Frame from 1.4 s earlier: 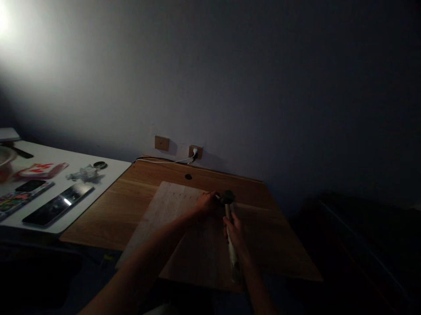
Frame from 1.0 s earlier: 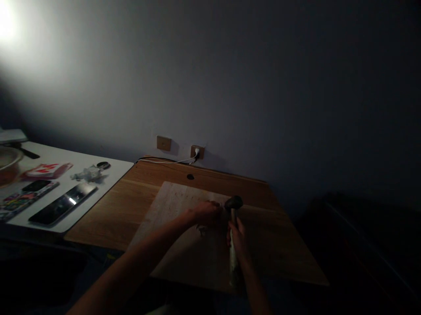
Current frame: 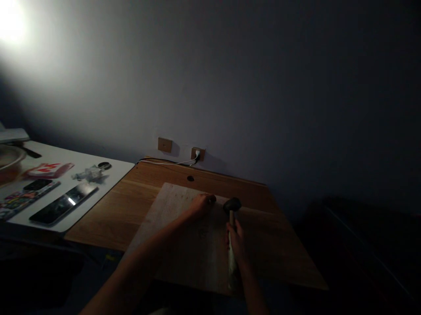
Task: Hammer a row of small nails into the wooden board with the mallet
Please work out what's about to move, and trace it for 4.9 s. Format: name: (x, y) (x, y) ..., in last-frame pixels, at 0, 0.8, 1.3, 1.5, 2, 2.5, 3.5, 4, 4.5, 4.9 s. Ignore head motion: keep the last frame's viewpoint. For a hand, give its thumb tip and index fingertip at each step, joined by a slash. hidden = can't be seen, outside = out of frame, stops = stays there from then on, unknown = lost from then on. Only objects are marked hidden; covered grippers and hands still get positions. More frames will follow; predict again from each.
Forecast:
black rubber mallet with pale handle: (232, 234) (232, 236) (232, 237) (232, 235) (222, 227) (224, 231) (227, 245) stops
small nail: hidden hidden hidden hidden hidden hidden (212, 213) (212, 201) (210, 201) (208, 200)
right hand: (227, 220)/(228, 222) (226, 220)/(227, 222) (227, 221)/(227, 220) (226, 220)/(227, 224) (216, 212)/(217, 218) (218, 217)/(219, 223) (219, 228)/(220, 223) (219, 228)/(221, 222) (218, 229)/(219, 226) (217, 229)/(218, 228)

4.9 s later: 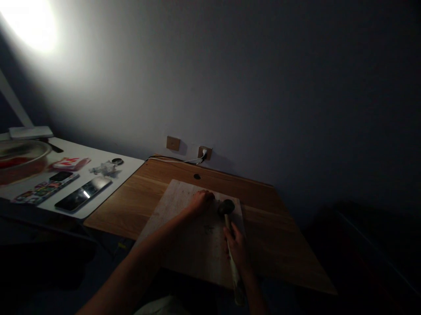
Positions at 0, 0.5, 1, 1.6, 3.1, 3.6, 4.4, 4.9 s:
black rubber mallet with pale handle: (230, 241) (230, 241) (225, 221) (223, 221) (228, 240) (227, 240) (226, 238) (217, 218)
left hand: (210, 200)/(213, 200) (209, 199)/(213, 194) (209, 200)/(213, 190) (210, 200)/(213, 192) (204, 207)/(207, 207) (202, 197)/(207, 196) (202, 198)/(206, 198) (204, 199)/(206, 191)
right hand: (223, 226)/(223, 225) (222, 225)/(223, 225) (216, 209)/(218, 212) (215, 211)/(216, 211) (219, 225)/(220, 221) (219, 226)/(220, 224) (217, 224)/(218, 224) (208, 208)/(210, 211)

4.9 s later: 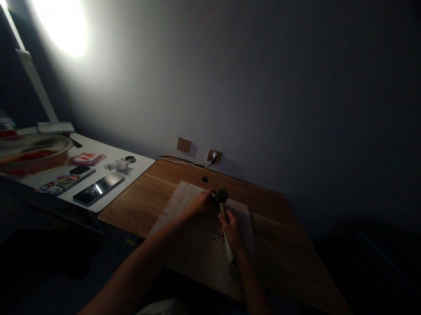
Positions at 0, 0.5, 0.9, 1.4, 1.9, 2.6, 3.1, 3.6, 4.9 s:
black rubber mallet with pale handle: (226, 224) (226, 224) (226, 225) (227, 224) (233, 248) stops
small nail: hidden hidden hidden hidden hidden (218, 227) (217, 216) (207, 194) (209, 196)
left hand: (212, 202)/(214, 194) (210, 201)/(214, 193) (211, 203)/(214, 194) (213, 203)/(215, 198) (212, 210)/(216, 204) (212, 236)/(214, 232) (211, 223)/(211, 226) (204, 198)/(208, 197) (205, 200)/(210, 199)
right hand: (217, 213)/(219, 216) (218, 212)/(220, 215) (218, 213)/(219, 215) (218, 213)/(219, 215) (225, 232)/(226, 230) (225, 233)/(227, 227) (226, 232)/(225, 225) (225, 233)/(225, 231) (225, 233)/(225, 230)

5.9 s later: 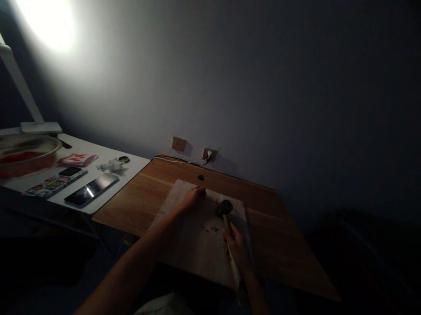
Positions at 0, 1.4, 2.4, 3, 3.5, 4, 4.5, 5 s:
black rubber mallet with pale handle: (230, 242) (219, 223) (227, 236) stops
small nail: hidden hidden (217, 221) (197, 191) (198, 190) (199, 191) stops
left hand: (201, 196)/(205, 197) (200, 197)/(205, 188) (214, 228)/(215, 230) (192, 194)/(198, 194) (194, 192)/(199, 191) (197, 193)/(201, 193) (196, 194)/(197, 198) (198, 194)/(201, 196)
right hand: (222, 228)/(222, 226) (211, 210)/(213, 214) (220, 222)/(219, 218) (219, 224)/(218, 223) stops

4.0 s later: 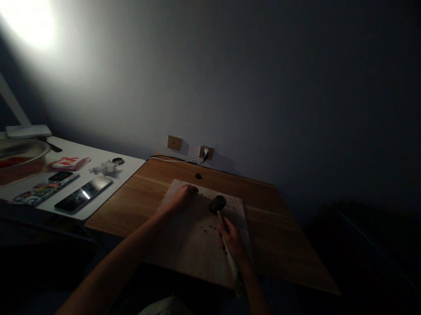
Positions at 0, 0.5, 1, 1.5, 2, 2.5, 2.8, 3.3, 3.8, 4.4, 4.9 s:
black rubber mallet with pale handle: (225, 235) (225, 235) (225, 235) (221, 228) (209, 211) (207, 212) (226, 228) (230, 237) (230, 237) (228, 237) (205, 209)
small nail: hidden hidden hidden hidden hidden hidden hidden (215, 217) (192, 190) stops
left hand: (194, 192)/(198, 193) (193, 194)/(194, 197) (196, 194)/(199, 195) (192, 195)/(199, 191) (192, 194)/(198, 184) (192, 195)/(196, 182) (200, 213)/(202, 211) (208, 221)/(210, 225) (186, 193)/(192, 192) (188, 194)/(193, 192) (187, 193)/(193, 184)
right hand: (216, 224)/(217, 223) (217, 223)/(217, 224) (216, 223)/(216, 223) (212, 217)/(212, 218) (201, 202)/(201, 203) (200, 203)/(200, 203) (218, 218)/(217, 217) (223, 222)/(222, 218) (221, 224)/(222, 220) (219, 225)/(220, 221) (195, 200)/(197, 202)

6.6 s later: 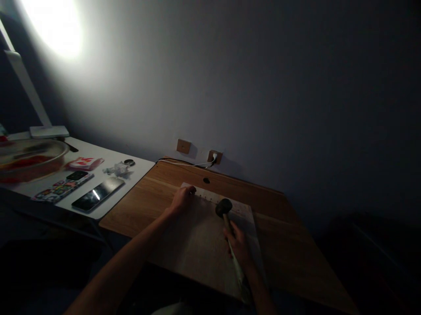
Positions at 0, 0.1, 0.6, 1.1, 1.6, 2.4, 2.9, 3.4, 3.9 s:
black rubber mallet with pale handle: (232, 240) (231, 239) (223, 234) (204, 213) (215, 233) (227, 245) (232, 248) stops
pale wooden board: (203, 234) (203, 234) (203, 234) (203, 234) (203, 234) (203, 234) (204, 235) (216, 234) (261, 241)
left hand: (191, 194)/(196, 192) (191, 194)/(196, 193) (191, 195)/(197, 191) (191, 194)/(193, 185) (193, 197)/(195, 187) (191, 193)/(192, 187) (170, 215)/(174, 210) (176, 241)/(182, 228) (234, 282)/(241, 255)
right hand: (222, 227)/(222, 223) (222, 226)/(222, 224) (214, 218)/(213, 218) (197, 202)/(198, 203) (211, 216)/(210, 223) (226, 246)/(225, 242) (234, 256)/(231, 246) (247, 263)/(243, 255) (302, 267)/(296, 263)

